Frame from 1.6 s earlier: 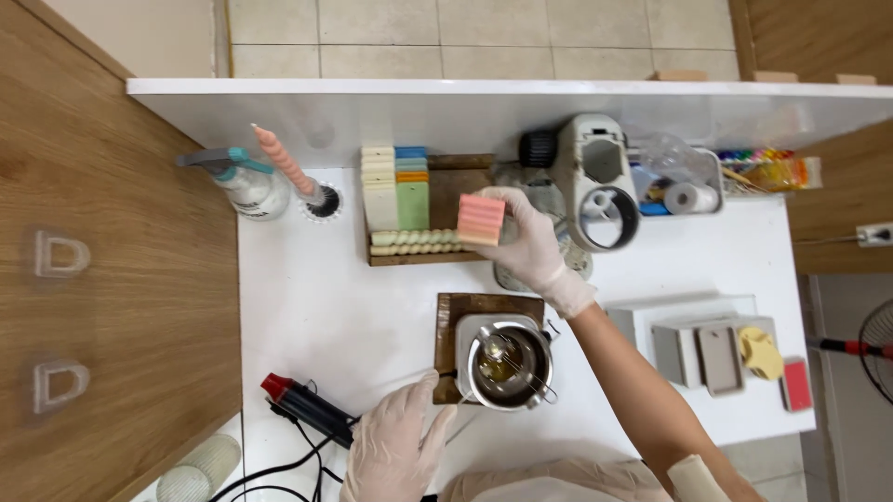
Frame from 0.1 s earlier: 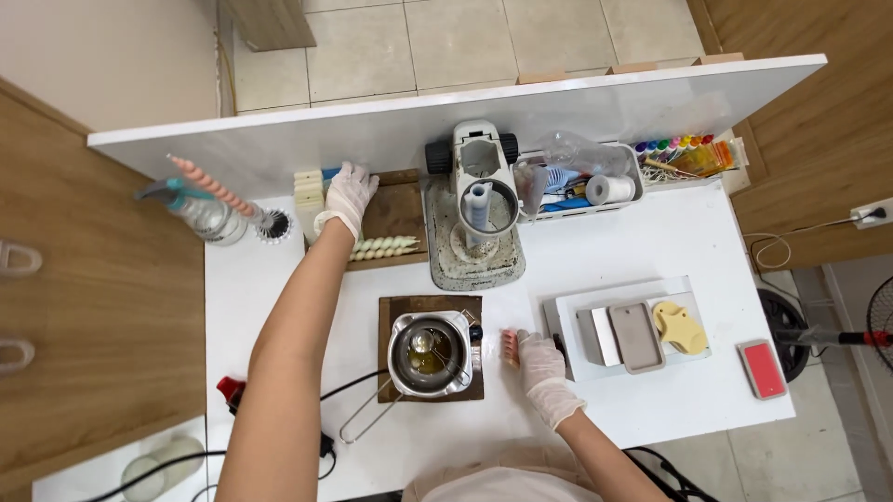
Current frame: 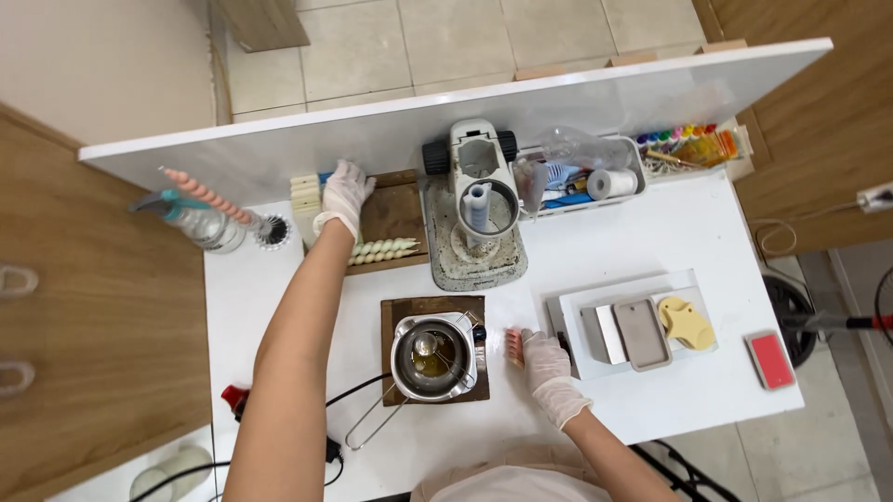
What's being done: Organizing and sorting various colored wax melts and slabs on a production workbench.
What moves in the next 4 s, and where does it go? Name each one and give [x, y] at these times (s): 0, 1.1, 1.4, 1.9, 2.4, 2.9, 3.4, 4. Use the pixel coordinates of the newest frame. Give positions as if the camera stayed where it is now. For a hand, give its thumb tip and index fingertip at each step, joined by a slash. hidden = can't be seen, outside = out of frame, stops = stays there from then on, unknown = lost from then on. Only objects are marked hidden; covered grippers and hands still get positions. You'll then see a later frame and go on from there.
stack of blue, orange and green wax slabs: [326, 180] [358, 220] [367, 214] [325, 329] [383, 294] [398, 277] stops
left hand: [355, 190]/[369, 173] [345, 204]/[342, 206] [352, 231]/[350, 199] [346, 332]/[314, 321] [386, 309]/[375, 277] [398, 296]/[392, 265] [396, 287]/[372, 246] [328, 200]/[258, 186]
right hand: [530, 353]/[529, 337] [528, 349]/[521, 322] [522, 361]/[525, 318] [524, 355]/[526, 313] [525, 362]/[527, 315] [516, 360]/[521, 312] [512, 358]/[520, 309] [507, 366]/[513, 306]

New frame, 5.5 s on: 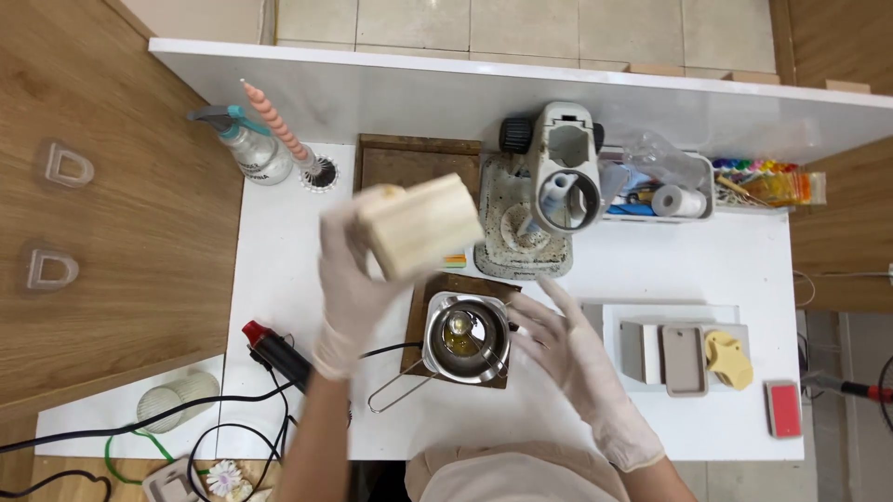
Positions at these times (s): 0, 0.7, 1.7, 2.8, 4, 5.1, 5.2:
stack of cream wax slabs: [420, 227] [591, 400] [607, 422] [618, 422] [613, 427] [628, 444] [614, 434]
left hand: [440, 272]/[373, 200] outside/[582, 405] [566, 372]/[599, 360] [577, 369]/[595, 362] [592, 427]/[620, 346] [590, 438]/[633, 360] [583, 429]/[613, 372]
right hand: [548, 330]/[546, 280] [631, 373]/[599, 339] [649, 498]/[667, 363] outside/[686, 395] outside/[704, 379] outside/[662, 400] outside/[677, 398]

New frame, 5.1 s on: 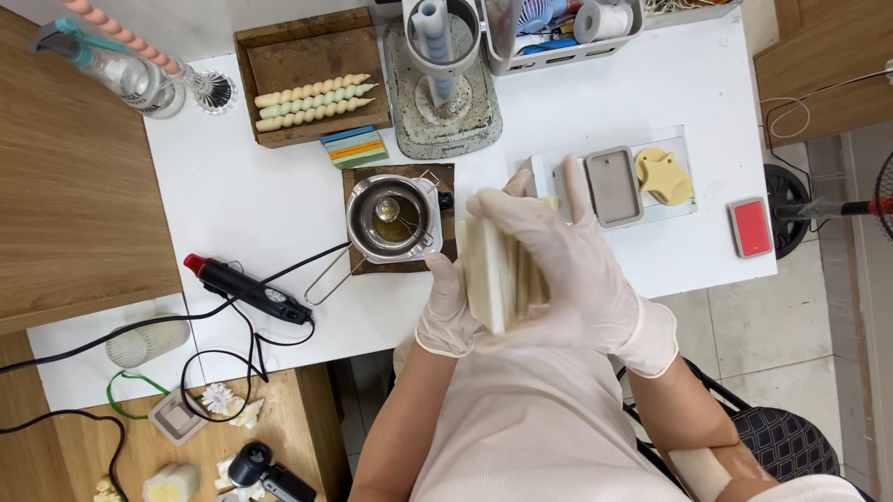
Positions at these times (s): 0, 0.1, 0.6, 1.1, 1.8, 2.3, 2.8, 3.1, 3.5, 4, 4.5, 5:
stack of cream wax slabs: [502, 272] [496, 269] [497, 277] [500, 272] [495, 266] [494, 243] [486, 230] [490, 233] [477, 255] [487, 260] [497, 263] [511, 266]
left hand: [428, 259]/[512, 194] [449, 264]/[504, 217] [449, 289]/[515, 232] [459, 292]/[494, 246] [477, 264]/[509, 206] [403, 201]/[503, 164] [420, 190]/[491, 154] [400, 208]/[491, 165] [406, 215]/[506, 186] [412, 214]/[518, 205] [436, 208]/[505, 209] [449, 211]/[501, 219]
right hand: [487, 357]/[487, 201] [480, 357]/[489, 189] [496, 365]/[518, 176] [486, 347]/[519, 191] [480, 343]/[461, 195] [654, 447]/[606, 205] [471, 451]/[459, 304] [475, 465]/[452, 313] [499, 367]/[502, 217] [529, 354]/[548, 166] [493, 329]/[513, 180] [510, 326]/[529, 179]

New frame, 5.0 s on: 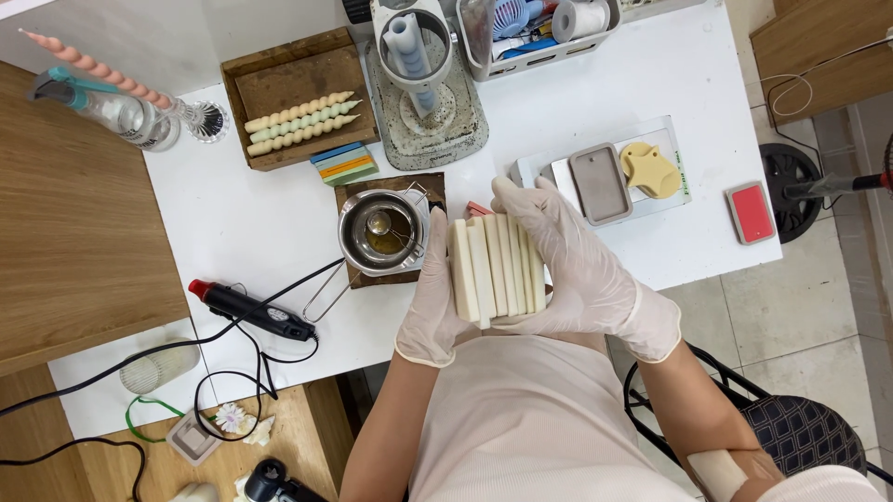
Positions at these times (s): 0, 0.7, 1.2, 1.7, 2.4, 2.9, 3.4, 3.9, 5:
stack of cream wax slabs: [498, 268] [492, 264] [491, 262] [485, 259] [481, 259] [477, 260] [470, 260] [474, 256] [469, 245]
left hand: [434, 215]/[490, 220] [436, 217]/[484, 215] [425, 200]/[504, 197] [417, 204]/[493, 203] [420, 205]/[478, 211] [402, 204]/[506, 207] [400, 208]/[508, 210] [409, 200]/[501, 213] [406, 210]/[477, 197]
right hand: [497, 330]/[505, 180] [516, 335]/[519, 179] [530, 377]/[521, 191] [507, 359]/[501, 187] [482, 323]/[494, 179] [494, 347]/[509, 160] [491, 341]/[512, 154] [483, 336]/[502, 159] [475, 303]/[504, 150]

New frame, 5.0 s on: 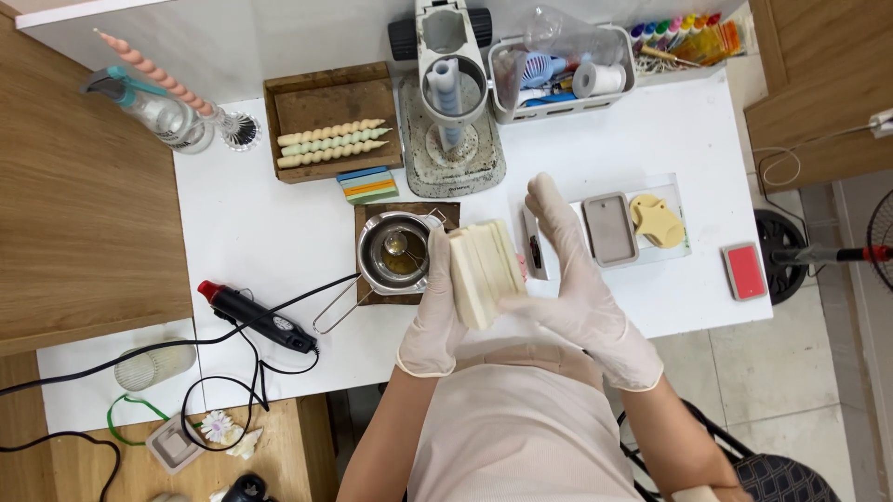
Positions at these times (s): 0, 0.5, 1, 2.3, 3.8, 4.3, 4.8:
stack of cream wax slabs: [486, 271] [424, 275] [350, 248] [311, 105] [300, 111] [297, 111] [293, 108]
left hand: [432, 231]/[495, 227] [398, 204]/[453, 225] [328, 180]/[384, 202] [333, 163]/[307, 140] [292, 136]/[253, 86] [293, 137]/[251, 82] [294, 129]/[253, 81]
right hand: [490, 326]/[531, 187] [460, 285]/[400, 231] [358, 251]/[292, 221] [325, 126]/[310, 85] [324, 138]/[338, 97] [323, 134]/[333, 91] [319, 130]/[327, 87]

